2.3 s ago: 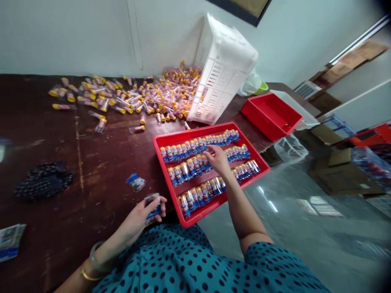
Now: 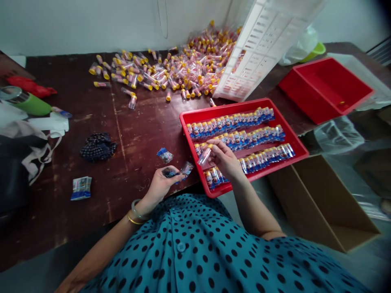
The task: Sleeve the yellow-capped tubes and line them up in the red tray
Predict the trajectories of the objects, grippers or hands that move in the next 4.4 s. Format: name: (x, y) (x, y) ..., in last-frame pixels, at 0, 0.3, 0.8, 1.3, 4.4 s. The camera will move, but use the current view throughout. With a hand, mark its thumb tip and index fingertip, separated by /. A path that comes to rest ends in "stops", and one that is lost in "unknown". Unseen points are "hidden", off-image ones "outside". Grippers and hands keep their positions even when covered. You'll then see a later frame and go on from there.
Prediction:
stack of blue printed sleeves: (171, 173) (171, 174) (179, 175) (183, 177) (195, 170)
yellow-capped pink tube: (205, 155) (197, 160) (199, 168) (197, 178) hidden
left hand: (186, 176)/(180, 176) (188, 180)/(182, 179) (194, 180)/(190, 178) (196, 179)/(196, 178) (205, 166)/(199, 167)
right hand: (212, 147)/(207, 144) (204, 149)/(200, 147) (205, 157)/(203, 154) (195, 181)/(197, 174) (257, 185)/(253, 182)

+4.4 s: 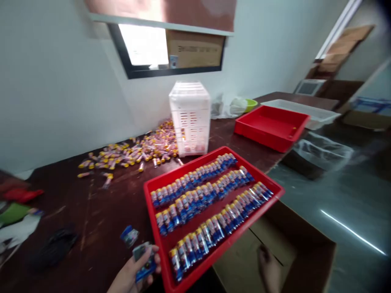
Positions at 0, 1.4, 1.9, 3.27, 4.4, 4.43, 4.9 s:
stack of blue printed sleeves: (144, 260) (94, 263) (109, 265) (136, 259) (137, 246) (135, 246) (101, 264)
yellow-capped pink tube: (108, 181) (123, 234) (148, 226) (151, 256) hidden hidden hidden
left hand: (153, 251)/(155, 251) (103, 258)/(111, 254) (125, 267)/(123, 264) (146, 263)/(153, 259) (145, 240)/(149, 239) (145, 240)/(149, 239) (111, 252)/(119, 255)
right hand: (261, 251)/(256, 246) (118, 242)/(116, 244) (142, 226)/(144, 221) (147, 258)/(150, 251) (245, 156)/(245, 154) (243, 155)/(242, 153) (140, 170)/(141, 170)

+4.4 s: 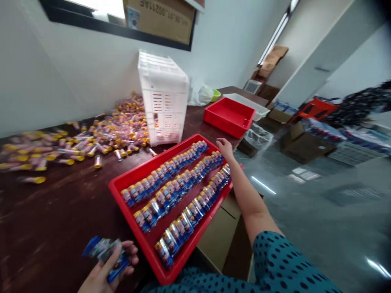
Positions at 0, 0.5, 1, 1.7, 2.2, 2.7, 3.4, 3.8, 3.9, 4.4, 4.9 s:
stack of blue printed sleeves: (115, 260) outside outside outside outside outside outside outside outside (92, 292) outside
yellow-capped pink tube: (98, 161) (98, 161) (78, 201) (86, 272) (88, 254) (97, 271) (114, 285) (125, 263) (161, 208) hidden hidden
left hand: (129, 248)/(131, 245) (77, 284)/(90, 280) outside outside outside outside outside/(113, 282) (111, 284)/(122, 266) (112, 278)/(121, 263) (108, 278)/(114, 271) outside/(96, 290)
right hand: (217, 143)/(216, 141) (99, 168)/(100, 168) (72, 201)/(76, 197) outside (75, 267)/(80, 257) (80, 278)/(86, 264) outside/(107, 284) (121, 263)/(125, 252) (160, 202)/(159, 200) (175, 221)/(174, 217) (165, 247)/(166, 240)

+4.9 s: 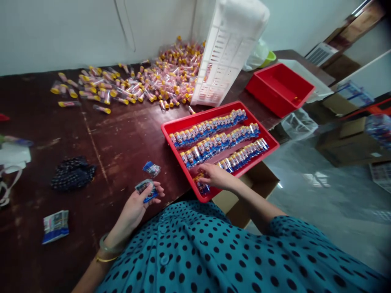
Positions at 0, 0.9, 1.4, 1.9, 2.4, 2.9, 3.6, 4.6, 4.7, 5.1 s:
stack of blue printed sleeves: (147, 190) (126, 198) (124, 197) (122, 196) (121, 196) (130, 198) (132, 198) (151, 192) (154, 191) (163, 187)
yellow-capped pink tube: (102, 109) (100, 113) (116, 130) (131, 147) (151, 164) (151, 173) (155, 175) (166, 187) (169, 186) (174, 186)
left hand: (154, 185)/(158, 185) (133, 192)/(142, 191) unknown
right hand: (201, 178)/(201, 174) (102, 125)/(96, 112) (112, 125)/(110, 117) (133, 148)/(135, 146) (145, 168)/(144, 171) (148, 175)/(144, 175) (151, 172)/(147, 170) (165, 188)/(164, 182) (167, 192)/(166, 182) (175, 187)/(174, 180)

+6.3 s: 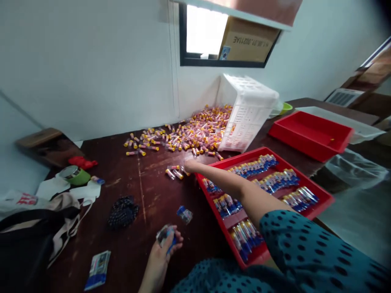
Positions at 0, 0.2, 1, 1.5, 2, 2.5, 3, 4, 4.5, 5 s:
stack of blue printed sleeves: (166, 238) (160, 238) (174, 227) (179, 236) (183, 233) (196, 236) (207, 235) (183, 235) (163, 235) (180, 238)
yellow-capped pink tube: (185, 171) (181, 175) (187, 212) (202, 202) (207, 207) (210, 225) (216, 232) hidden hidden hidden
yellow-capped pink tube: (178, 174) (178, 174) (178, 174) (178, 174) (178, 174) (178, 174) (178, 174) (178, 174) (188, 188) (198, 215)
left hand: (176, 232)/(175, 230) (170, 228)/(170, 228) (187, 224)/(185, 223) (194, 237)/(189, 239) (200, 238)/(194, 237) (209, 236)/(207, 230) (219, 235)/(217, 230) (194, 229)/(193, 228) (175, 228)/(174, 229) (193, 236)/(190, 239)

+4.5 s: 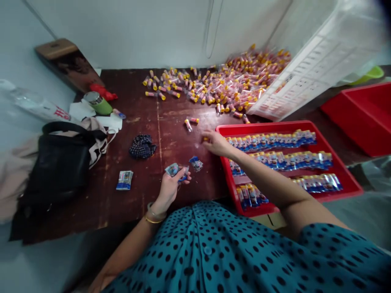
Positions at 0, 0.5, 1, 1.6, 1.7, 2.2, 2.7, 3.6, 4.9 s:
stack of blue printed sleeves: (175, 171) (191, 177) (194, 177) (213, 182) (215, 181) (213, 180) (196, 176) (200, 173) (199, 175)
yellow-capped pink tube: (203, 141) (211, 165) (216, 169) (221, 183) (222, 183) (269, 173) hidden hidden hidden
yellow-capped pink tube: (188, 125) (188, 125) (188, 125) (188, 125) (188, 125) (188, 125) (188, 125) (217, 163) (218, 169)
left hand: (187, 169)/(186, 170) (203, 179)/(199, 180) (208, 184)/(201, 181) (225, 184)/(224, 180) (227, 184)/(226, 180) (222, 178)/(222, 176) (206, 172)/(206, 173) (212, 175)/(208, 171) (213, 178)/(210, 178)
right hand: (201, 143)/(198, 144) (213, 168)/(210, 167) (226, 164)/(221, 158) (225, 187)/(224, 178) (227, 187)/(226, 179) (267, 171)/(267, 164) (222, 138)/(220, 137) (209, 169)/(211, 170) (219, 171)/(219, 175)

